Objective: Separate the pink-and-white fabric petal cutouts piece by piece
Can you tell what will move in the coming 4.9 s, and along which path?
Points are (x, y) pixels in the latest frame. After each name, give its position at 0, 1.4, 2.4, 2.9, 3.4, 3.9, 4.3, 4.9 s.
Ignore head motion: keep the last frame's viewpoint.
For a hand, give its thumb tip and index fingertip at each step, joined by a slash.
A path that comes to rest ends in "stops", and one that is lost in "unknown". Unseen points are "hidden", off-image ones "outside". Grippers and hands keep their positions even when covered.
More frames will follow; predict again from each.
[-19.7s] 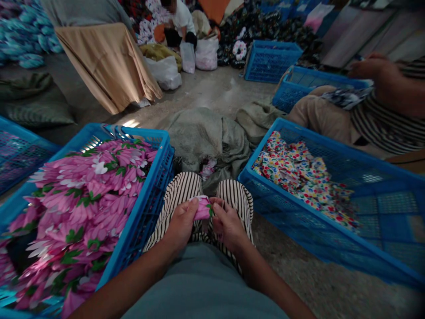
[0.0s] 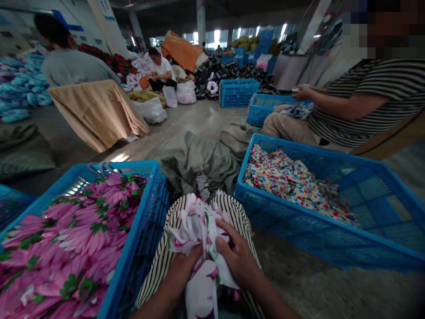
bunch of pink-and-white petal cutouts: (201, 248) (184, 260) (202, 260) (210, 259) stops
left hand: (205, 240)/(208, 238) (171, 221)/(169, 218) (186, 205)/(183, 206) (198, 197)/(201, 192) (202, 200)/(199, 205) (193, 194)/(191, 201) (197, 198)/(196, 202) (200, 198)/(198, 203)
right hand: (218, 238)/(216, 221) (235, 213)/(234, 205) (230, 219)/(230, 212) (218, 205)/(220, 213) (218, 206)/(219, 209) (228, 199)/(222, 203) (230, 199)/(223, 209) (226, 199)/(232, 214)

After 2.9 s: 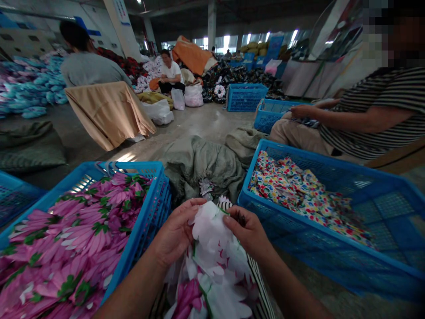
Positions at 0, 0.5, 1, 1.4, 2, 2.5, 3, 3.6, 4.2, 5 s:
white petal cutout with green edge: (209, 226) (210, 230) (206, 227) (211, 231) (215, 232) (223, 236) (221, 224) (219, 231) (219, 228) (217, 223)
small dark thread snips: (241, 218) (240, 220) (245, 211) (245, 213) (244, 218) (243, 221) (257, 214) (241, 225) (225, 237) hidden
left hand: (202, 207)/(205, 202) (206, 210)/(202, 215) (197, 204)/(195, 210) (201, 207)/(200, 212) (204, 208)/(202, 213) (212, 233)/(220, 236) (219, 231)/(206, 209) (209, 231)/(218, 224) (214, 232)/(220, 225) (214, 214)/(213, 210)
right hand: (223, 217)/(224, 225) (223, 219)/(223, 221) (234, 211)/(227, 214) (236, 212)/(227, 221) (232, 211)/(237, 228) (240, 208)/(232, 220) (245, 214)/(245, 222) (245, 231)/(238, 231) (225, 242)/(227, 257) (234, 214)/(230, 208)

